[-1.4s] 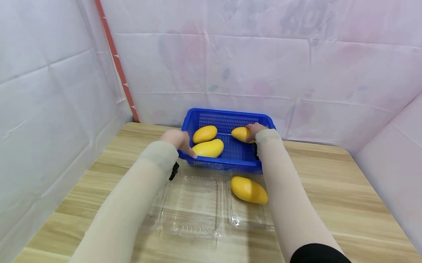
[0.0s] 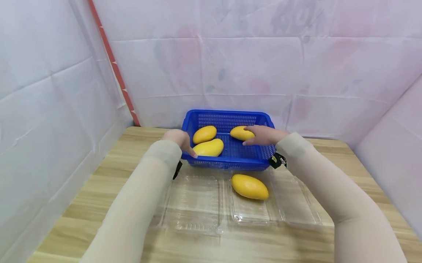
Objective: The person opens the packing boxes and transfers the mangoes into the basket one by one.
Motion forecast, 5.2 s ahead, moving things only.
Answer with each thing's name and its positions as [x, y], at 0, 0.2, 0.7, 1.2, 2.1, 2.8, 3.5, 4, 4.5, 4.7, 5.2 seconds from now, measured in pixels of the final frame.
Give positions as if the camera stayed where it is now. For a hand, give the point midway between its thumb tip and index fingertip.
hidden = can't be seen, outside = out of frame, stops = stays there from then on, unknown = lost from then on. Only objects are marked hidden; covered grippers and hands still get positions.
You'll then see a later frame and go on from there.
right hand: [250, 136] [250, 145] [255, 164] [260, 177] [253, 187] [254, 185] [254, 185] [257, 179] [256, 180] [256, 182] [254, 182]

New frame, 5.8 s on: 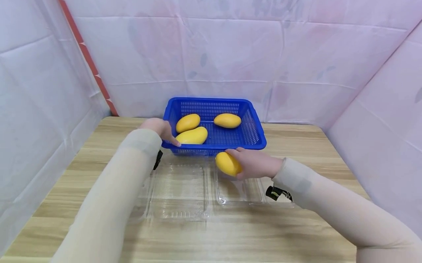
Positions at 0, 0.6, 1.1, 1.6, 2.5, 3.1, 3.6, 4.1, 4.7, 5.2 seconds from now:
yellow-orange mango: [229, 164] [233, 162] [235, 161] [236, 158] [236, 155] [237, 149] [237, 147] [238, 140] [235, 133] [234, 131]
right hand: [237, 166] [241, 164] [242, 163] [245, 160] [244, 157] [245, 150] [246, 147] [246, 140] [243, 132] [242, 131]

